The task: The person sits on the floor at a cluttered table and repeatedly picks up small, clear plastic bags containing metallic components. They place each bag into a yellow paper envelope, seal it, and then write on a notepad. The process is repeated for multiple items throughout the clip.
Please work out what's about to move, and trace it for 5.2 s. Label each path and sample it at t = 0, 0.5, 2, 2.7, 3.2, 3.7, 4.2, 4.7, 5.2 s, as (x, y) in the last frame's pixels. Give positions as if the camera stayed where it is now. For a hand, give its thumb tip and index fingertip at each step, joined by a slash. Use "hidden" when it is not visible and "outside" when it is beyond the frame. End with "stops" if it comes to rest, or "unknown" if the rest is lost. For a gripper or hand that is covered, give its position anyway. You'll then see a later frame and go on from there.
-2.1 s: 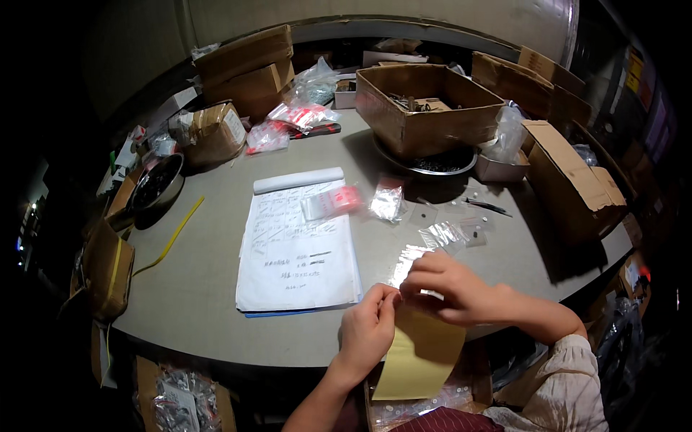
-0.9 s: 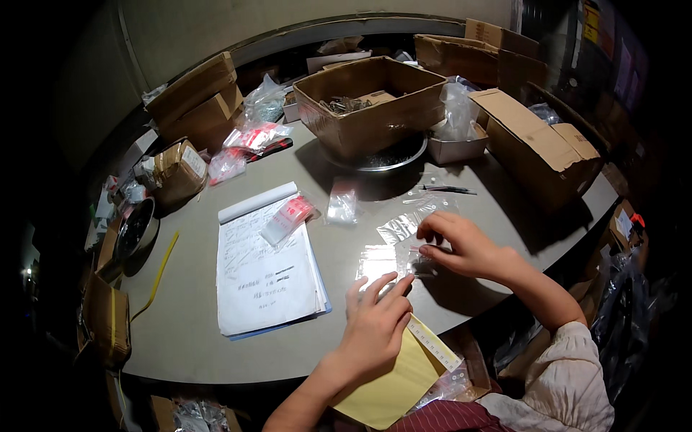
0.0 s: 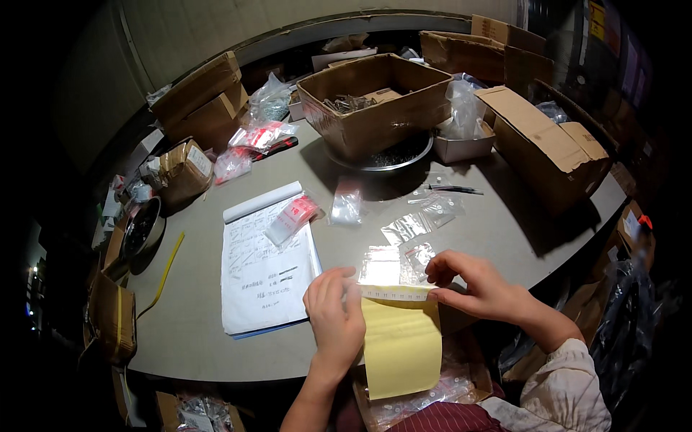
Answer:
yellow sticker backing sheet: (402, 343) (404, 345) (403, 353) (399, 369) (402, 365) (402, 366) (401, 363) (399, 364) (395, 366)
loose pile of small clear bags: (422, 216) (422, 216) (422, 216) (417, 213) (432, 239) (432, 241) (429, 250) (431, 251) (432, 284)
small clear zip bag: (417, 262) (417, 262) (377, 201) hidden hidden hidden hidden hidden hidden
left hand: (354, 288)/(354, 284) (356, 290)/(357, 288) (378, 299)/(376, 297) (383, 307)/(382, 306) (384, 308)/(384, 306) (384, 308)/(383, 306) (381, 305)/(379, 303) (382, 304)/(379, 303) (375, 304)/(372, 305)
right hand: (430, 298)/(434, 276) (441, 295)/(438, 284) (366, 205)/(370, 193) (394, 243)/(384, 225) (445, 192)/(443, 176) (439, 199)/(435, 194) (399, 224)/(389, 200) (435, 281)/(419, 245) (446, 300)/(437, 281)

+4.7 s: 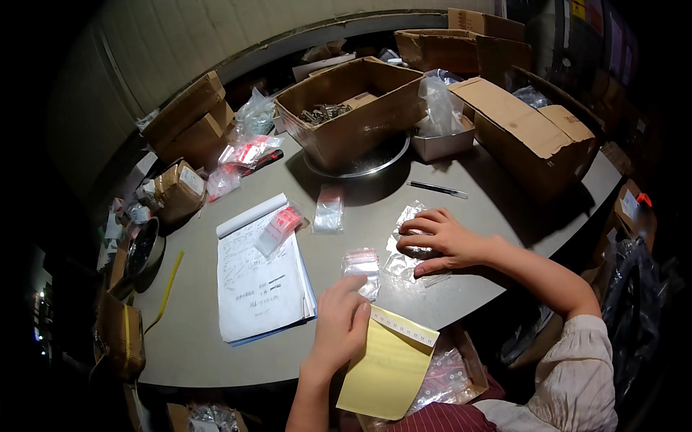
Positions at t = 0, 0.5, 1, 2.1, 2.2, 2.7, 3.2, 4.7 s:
yellow sticker backing sheet: (387, 364) (383, 366) (349, 375) (398, 352) (400, 344) (399, 357) stops
loose pile of small clear bags: (416, 251) (419, 283) (403, 392) hidden hidden hidden hidden hidden
left hand: (366, 306)/(364, 305) (359, 307)/(357, 308) (341, 303)/(347, 313) (372, 322)/(380, 310) (372, 320)/(381, 309) (372, 318)/(382, 309) (379, 321)/(382, 313) (379, 312)/(377, 310)
right hand: (420, 280)/(401, 246) (431, 298)/(421, 280) (434, 407)/(419, 396) (411, 316)/(397, 305) (411, 310)/(395, 300) (425, 312)/(400, 306) (408, 313)/(402, 307) (376, 276)/(379, 270)

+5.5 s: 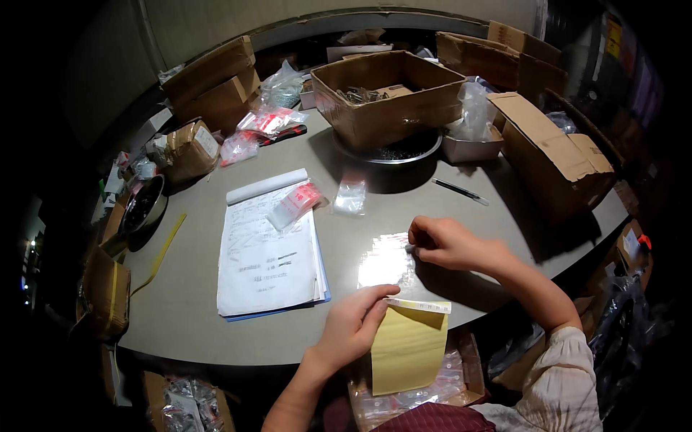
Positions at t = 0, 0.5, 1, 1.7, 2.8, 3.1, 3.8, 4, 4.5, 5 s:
yellow sticker backing sheet: (410, 347) (419, 347) (427, 343) (421, 338) (419, 339) (419, 342) (428, 339) (428, 334) (430, 338) (423, 336)
small clear zip bag: (409, 256) (468, 209) stops
small clear zip bag: hidden (400, 250) (400, 250) (401, 254) (426, 239) (444, 225) stops
small clear zip bag: hidden hidden hidden hidden (395, 242) (395, 242) (395, 242) (391, 238) (397, 242) (420, 224)
left hand: (389, 304)/(392, 285) (387, 308)/(386, 284) (388, 304)/(384, 304) (386, 298)/(382, 301) (387, 296)/(384, 299) (387, 300)/(384, 298) (384, 297)/(384, 299) (385, 297)/(384, 298) (386, 299)/(385, 298) (375, 300)/(374, 297)
right hand: (420, 250)/(420, 240) (405, 305)/(402, 291) (413, 304)/(405, 291) (408, 248)/(410, 244) (423, 244)/(433, 232) (395, 299)/(397, 292) (405, 278)/(402, 271) (393, 232)/(397, 231) (411, 231)/(418, 220) (421, 224)/(430, 209)

